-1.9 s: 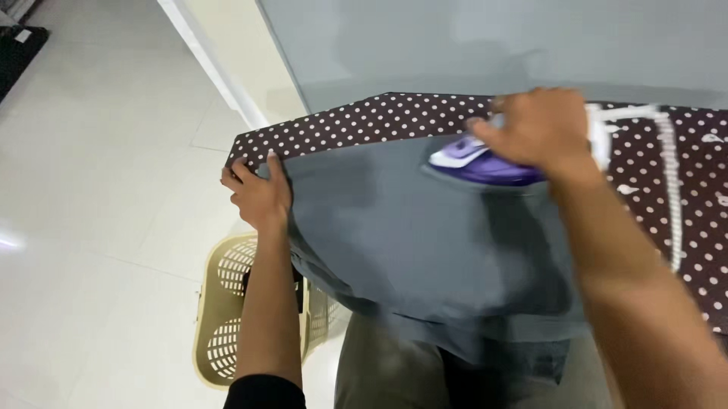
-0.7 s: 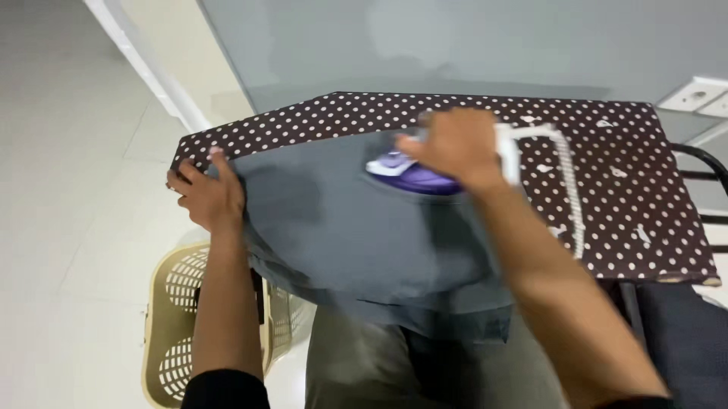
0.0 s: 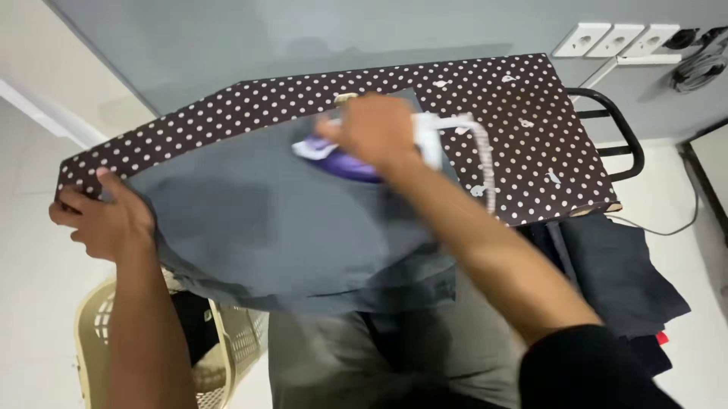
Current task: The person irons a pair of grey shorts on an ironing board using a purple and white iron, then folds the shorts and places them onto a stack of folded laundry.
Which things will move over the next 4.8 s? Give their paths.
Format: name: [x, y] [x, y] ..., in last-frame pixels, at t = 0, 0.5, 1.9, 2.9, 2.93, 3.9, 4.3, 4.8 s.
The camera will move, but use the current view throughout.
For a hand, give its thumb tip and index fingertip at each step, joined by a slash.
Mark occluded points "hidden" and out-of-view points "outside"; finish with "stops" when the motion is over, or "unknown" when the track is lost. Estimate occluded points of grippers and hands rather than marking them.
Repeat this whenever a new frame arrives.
purple and white iron: [370, 149] [376, 171] [566, 66] [571, 100] stops
grey shorts: [296, 216] [293, 210] [300, 203] [305, 201] [300, 189] [286, 181] [291, 183] [296, 198]
left hand: [99, 170]/[68, 193] [102, 169]/[68, 193] [104, 172]/[71, 195] [112, 147]/[105, 172] [105, 140]/[98, 167] [108, 182]/[110, 201] [137, 281]/[156, 263] [151, 304]/[136, 290]
right hand: [316, 119]/[358, 134] [319, 161]/[348, 140] [622, 71]/[595, 74] [415, 97]/[428, 86] [418, 87]/[434, 74] [463, 173]/[462, 164] [423, 299]/[457, 258] [484, 282]/[479, 264]

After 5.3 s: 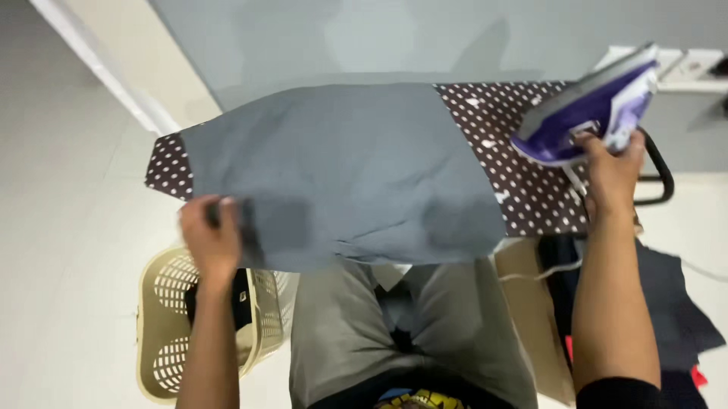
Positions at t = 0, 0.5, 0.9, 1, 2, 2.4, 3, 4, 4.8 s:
purple and white iron: [587, 114] [427, 128] [380, 159] [392, 150] [383, 161] [445, 137] [353, 163] [362, 171] [433, 149]
grey shorts: [341, 176] [326, 180] stops
left hand: [226, 199]/[219, 199] [285, 173]/[270, 162] [283, 182]/[266, 167] [280, 181]/[266, 166] [274, 183]/[265, 167] [274, 183]/[266, 165] [273, 188]/[240, 159] [262, 182]/[256, 167] [271, 185]/[261, 168]
right hand: [582, 135]/[609, 124] [402, 119]/[429, 90] [337, 143]/[356, 119] [354, 135]/[372, 109] [325, 168]/[346, 142] [397, 117]/[425, 111] [293, 146]/[312, 131] [305, 165]/[327, 143] [389, 147]/[413, 125]

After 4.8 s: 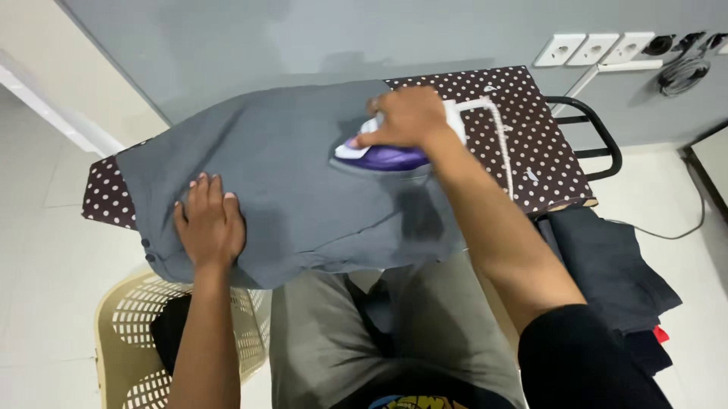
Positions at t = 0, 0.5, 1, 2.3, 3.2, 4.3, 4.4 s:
purple and white iron: [396, 144] [342, 172] [407, 132] [444, 130] [570, 120] [555, 132] [555, 132]
left hand: [229, 196]/[217, 179] [223, 195]/[212, 178] [225, 194]/[212, 176] [231, 198]/[205, 179] [224, 195]/[200, 178] [170, 270]/[170, 260] [176, 260]/[171, 253]
right hand: [350, 146]/[373, 121] [285, 165]/[306, 137] [357, 111]/[392, 104] [403, 92]/[441, 98] [581, 124]/[579, 129] [421, 242]/[449, 223] [339, 279]/[339, 254]

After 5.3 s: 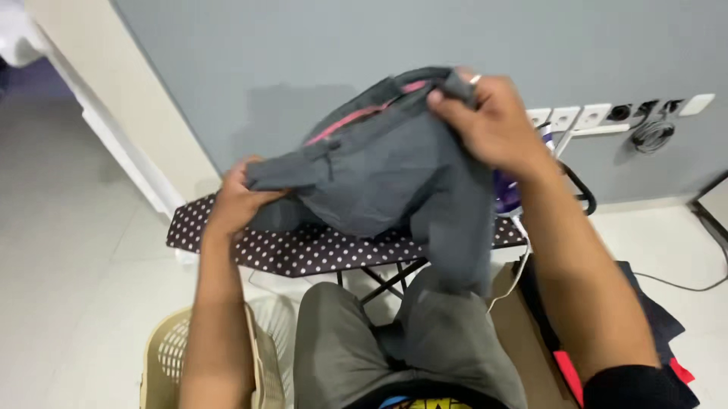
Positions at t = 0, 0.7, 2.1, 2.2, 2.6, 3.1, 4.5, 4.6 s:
grey shorts: [381, 165] [366, 231] [367, 242] [368, 230] [328, 202] [295, 138] [341, 216] [341, 213]
left hand: [287, 191]/[270, 167] [263, 116]/[261, 130] [400, 139]/[354, 105] [407, 129]/[365, 138] [354, 93]/[310, 104] [129, 76]/[138, 85] [287, 243]/[291, 231] [285, 242]/[289, 233]
right hand: [429, 93]/[415, 90] [434, 84]/[440, 83] [345, 155]/[359, 117] [361, 151]/[365, 105] [384, 273]/[376, 250] [485, 133]/[486, 134] [451, 177]/[447, 174] [453, 173]/[446, 168]

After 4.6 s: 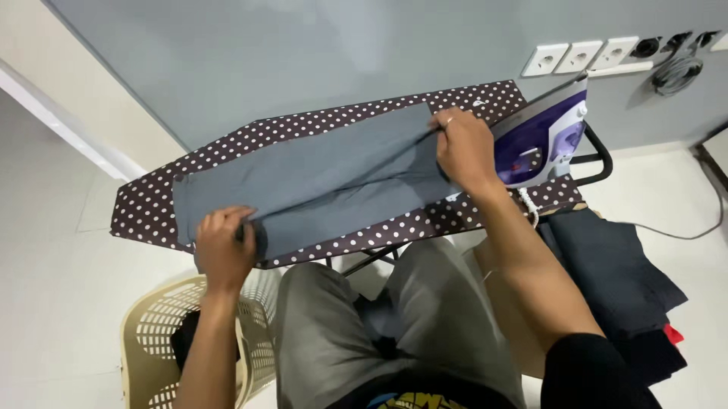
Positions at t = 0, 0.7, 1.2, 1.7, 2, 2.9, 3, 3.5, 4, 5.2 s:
purple and white iron: [541, 136] [541, 136] [524, 130] [332, 155] [309, 170] [340, 152] [366, 143] [459, 134] [526, 98] [531, 114]
grey shorts: [316, 182] [322, 192] [316, 197] [316, 197] [316, 197] [316, 197] [316, 197] [316, 197] [316, 197] [314, 190]
left hand: [250, 225]/[254, 215] [308, 237]/[290, 223] [387, 250]/[384, 238] [245, 203]/[230, 202] [247, 214]/[228, 206] [247, 215]/[227, 205] [248, 215]/[227, 206] [251, 217]/[229, 206] [247, 213]/[228, 203] [221, 235]/[193, 245]
right hand: [444, 136]/[435, 130] [517, 202]/[521, 195] [530, 155]/[543, 148] [312, 151]/[340, 125] [283, 168]/[309, 141] [314, 145]/[337, 121] [335, 134]/[361, 112] [433, 106]/[469, 98] [554, 98]/[536, 98] [426, 179]/[458, 162]

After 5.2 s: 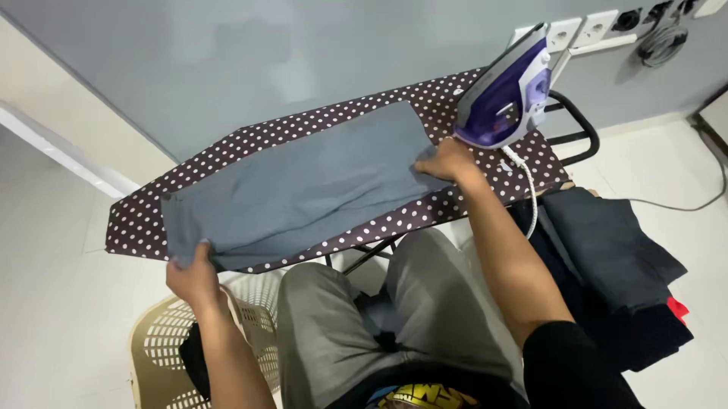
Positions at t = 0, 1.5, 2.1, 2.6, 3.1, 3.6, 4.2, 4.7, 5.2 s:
grey shorts: [305, 187] [377, 154] [369, 158] [334, 185] [335, 191] [345, 183] [327, 190] [322, 191] [323, 181]
left hand: [214, 236]/[189, 249] [379, 180]/[365, 173] [368, 185]/[349, 166] [291, 228]/[250, 229] [347, 232]/[375, 252] [313, 208]/[294, 214] [398, 223]/[384, 192] [384, 217]/[378, 206] [308, 168]/[287, 155]
right hand: [413, 167]/[444, 148] [418, 139]/[423, 137] [412, 142]/[429, 150] [325, 264]/[320, 272] [373, 158]/[395, 152] [398, 219]/[415, 200] [373, 123]/[378, 128] [365, 112]/[370, 107] [337, 160]/[354, 137]

